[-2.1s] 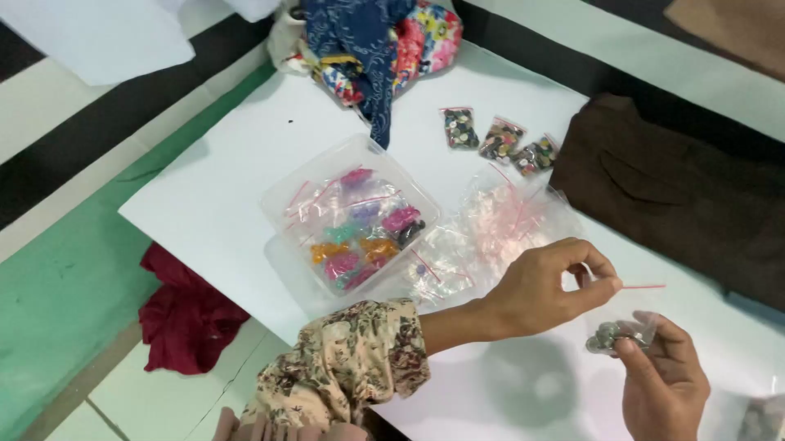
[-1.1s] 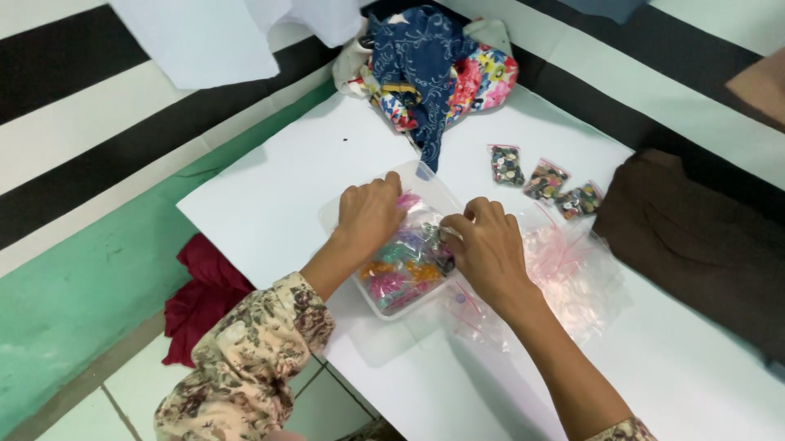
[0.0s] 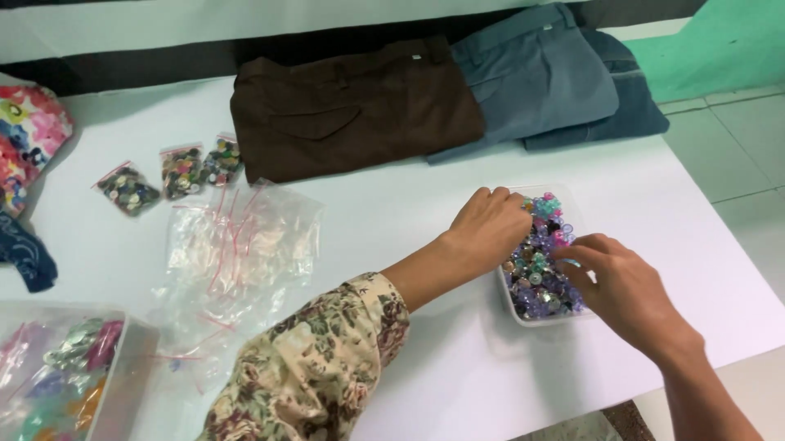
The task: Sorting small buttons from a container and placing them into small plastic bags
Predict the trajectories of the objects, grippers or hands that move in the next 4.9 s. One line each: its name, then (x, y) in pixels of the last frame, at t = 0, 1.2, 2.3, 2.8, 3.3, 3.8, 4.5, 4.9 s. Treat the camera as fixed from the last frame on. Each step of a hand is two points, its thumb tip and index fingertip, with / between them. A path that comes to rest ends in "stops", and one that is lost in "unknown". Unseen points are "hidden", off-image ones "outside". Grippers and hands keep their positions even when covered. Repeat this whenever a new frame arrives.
dark bronze shank button: hidden hidden (421, 251) (392, 253) (385, 244) stops
dark bronze shank button: hidden hidden (434, 251) (403, 256) stops
left hand: (498, 231)/(505, 241) (503, 234)/(505, 250) (414, 254)/(418, 250) (383, 252)/(391, 249) (483, 251)/(501, 257) (511, 265)/(513, 260) (487, 237)/(500, 235) (514, 235)/(510, 228)
right hand: (561, 270)/(551, 254) (544, 258)/(545, 249) (441, 254)/(444, 249) (415, 256)/(416, 250) (534, 237)/(532, 232) (525, 276)/(536, 275) (553, 245)/(543, 232) (518, 255)/(522, 243)

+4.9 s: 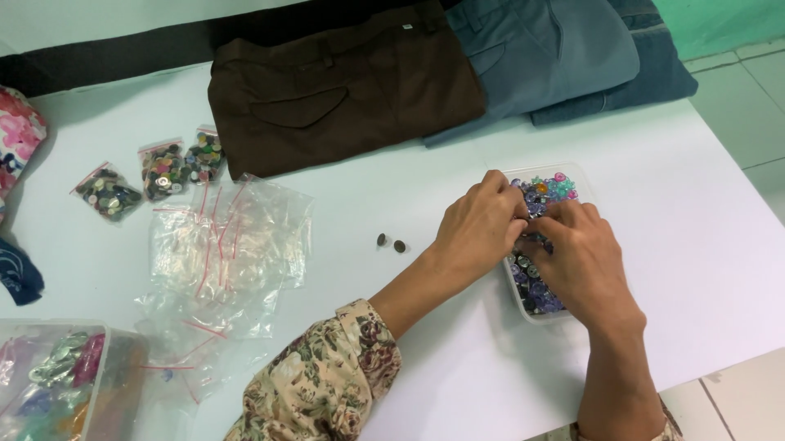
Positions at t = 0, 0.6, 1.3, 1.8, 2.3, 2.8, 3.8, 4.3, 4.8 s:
dark bronze shank button: hidden (436, 254) (381, 267) stops
dark bronze shank button: hidden (500, 232) (393, 266) stops
dark bronze shank button: hidden hidden hidden hidden hidden hidden hidden (427, 261) (392, 289)
dark bronze shank button: hidden hidden hidden hidden hidden hidden hidden (488, 256) (402, 289)
left hand: (522, 223)/(518, 215) (428, 254)/(426, 252) (375, 264)/(372, 263) (390, 266)/(385, 247) (501, 257)/(508, 265) (518, 255)/(518, 254) (529, 248)/(517, 247) (420, 259)/(423, 262) (386, 290)/(385, 291)
right hand: (527, 244)/(532, 230) (503, 240)/(502, 235) (398, 269)/(395, 268) (404, 282)/(396, 276) (544, 277)/(540, 267) (539, 276)/(534, 262) (526, 264)/(532, 262) (497, 252)/(493, 241) (403, 282)/(406, 282)

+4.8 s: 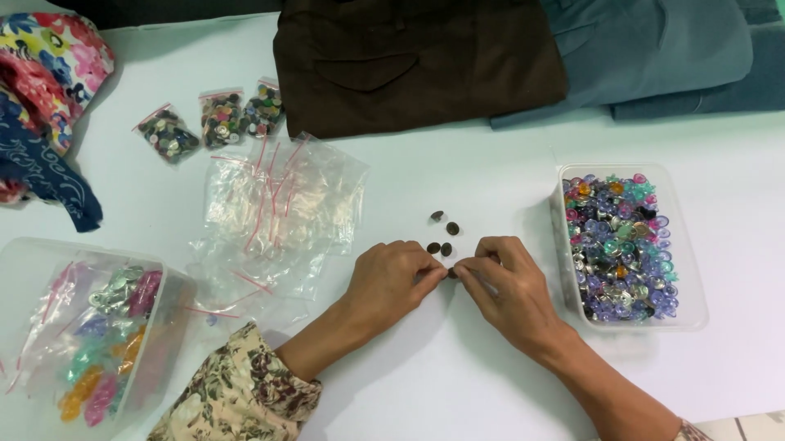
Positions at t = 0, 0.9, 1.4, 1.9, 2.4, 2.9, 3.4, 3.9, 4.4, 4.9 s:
dark bronze shank button: hidden hidden hidden hidden hidden hidden hidden hidden (642, 215) (494, 270)
left hand: (439, 271)/(436, 271) (475, 254)/(479, 245) (588, 239)/(592, 242) (567, 242)/(577, 241) (593, 246)/(588, 237) (599, 230)/(619, 204) (586, 224)/(608, 220) (604, 231)/(602, 234) (584, 238)/(594, 234) (460, 277)/(469, 257)
right hand: (460, 265)/(462, 266) (497, 272)/(493, 268) (674, 219)/(680, 210) (639, 233)/(641, 224) (644, 226)/(644, 216) (648, 225)/(650, 219) (648, 228)/(646, 221) (644, 229)/(644, 222) (654, 214)/(657, 210) (500, 271)/(502, 265)

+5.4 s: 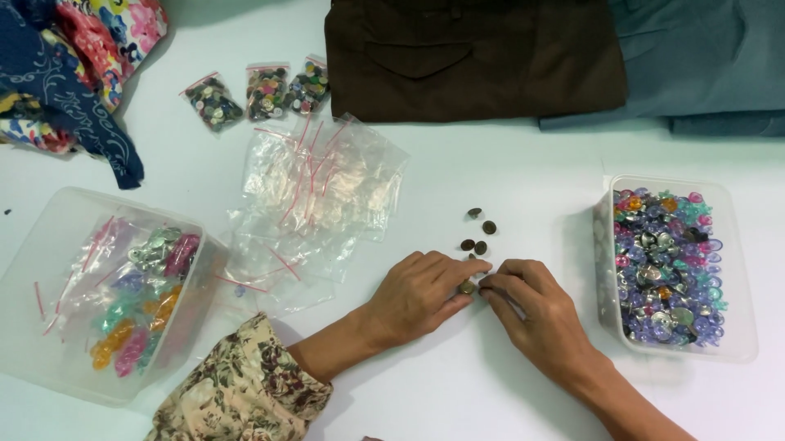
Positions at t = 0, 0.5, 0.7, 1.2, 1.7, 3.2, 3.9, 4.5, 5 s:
left hand: (472, 297)/(484, 268) (490, 279)/(502, 261) (536, 264)/(556, 253) (645, 272)/(665, 262) (677, 237)/(687, 235) (664, 238)/(665, 225) (674, 237)/(680, 243) (685, 328)/(703, 314) (686, 268)/(683, 268)
right hand: (488, 293)/(485, 281) (508, 295)/(504, 283) (566, 286)/(565, 266) (689, 279)/(688, 270) (680, 280)/(678, 276) (698, 258)/(699, 252) (776, 241)/(764, 239) (775, 240)/(761, 240) (771, 241)/(755, 243)

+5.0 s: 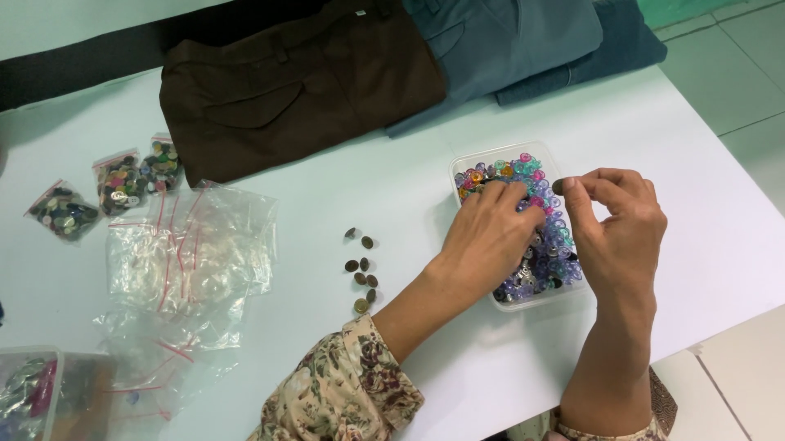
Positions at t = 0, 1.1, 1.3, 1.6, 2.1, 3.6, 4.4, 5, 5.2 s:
small clear zip bag with red seal: hidden hidden hidden hidden (189, 366) (229, 410) (284, 282) (314, 291) (310, 296)
dark bronze shank button: (559, 186) (454, 266) (393, 315) (380, 327) hidden (374, 320) stops
dark bronze shank button: hidden (395, 291) (367, 322) hidden hidden (364, 316) stops
left hand: (528, 224)/(527, 225) (388, 308)/(396, 282) (364, 334)/(363, 303) (366, 337)/(367, 308) (367, 334)/(358, 306) (193, 423)/(158, 417) (241, 294)/(266, 277) (321, 285)/(310, 288) (323, 294)/(308, 294)
right hand: (570, 182)/(562, 186) (456, 261)/(450, 255) (390, 318)/(386, 308) (378, 329)/(382, 325) (381, 320)/(383, 314) (266, 415)/(261, 412) (320, 295)/(308, 289) (310, 322)/(309, 303) (308, 313)/(307, 310)

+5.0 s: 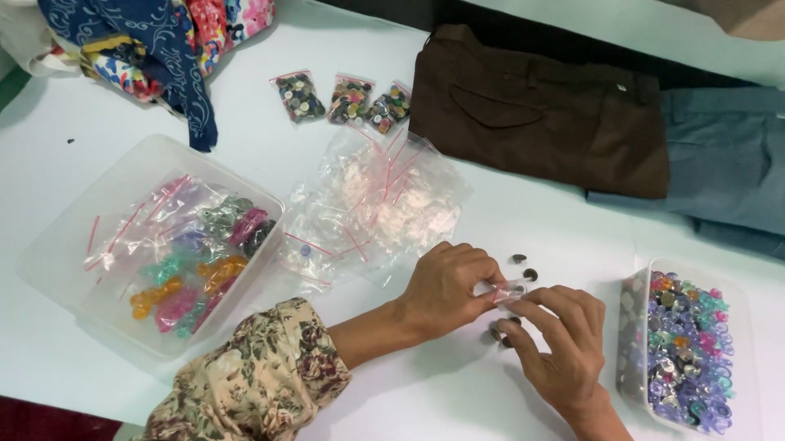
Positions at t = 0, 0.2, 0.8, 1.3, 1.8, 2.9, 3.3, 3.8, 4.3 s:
small clear zip bag with red seal: (505, 294) (502, 296) (478, 292) (475, 274) (483, 290) (488, 311) (486, 304) stops
dark bronze shank button: (522, 313) (522, 313) (522, 313) (522, 313) (522, 313) (522, 313) (522, 313) (522, 313) (536, 321)
left hand: (503, 291)/(493, 287) (502, 300)/(494, 293) (499, 327)/(510, 273) (493, 307)/(504, 255) (500, 325)/(510, 274) (495, 342)/(515, 299) (494, 338)/(513, 293) stops
right hand: (502, 319)/(514, 303) (504, 310)/(510, 308) (540, 310)/(539, 304) (513, 361)/(500, 329) (513, 357)/(502, 348) (517, 339)/(510, 313) (507, 339)/(503, 326) (500, 342)/(492, 319) (524, 329)/(516, 303)

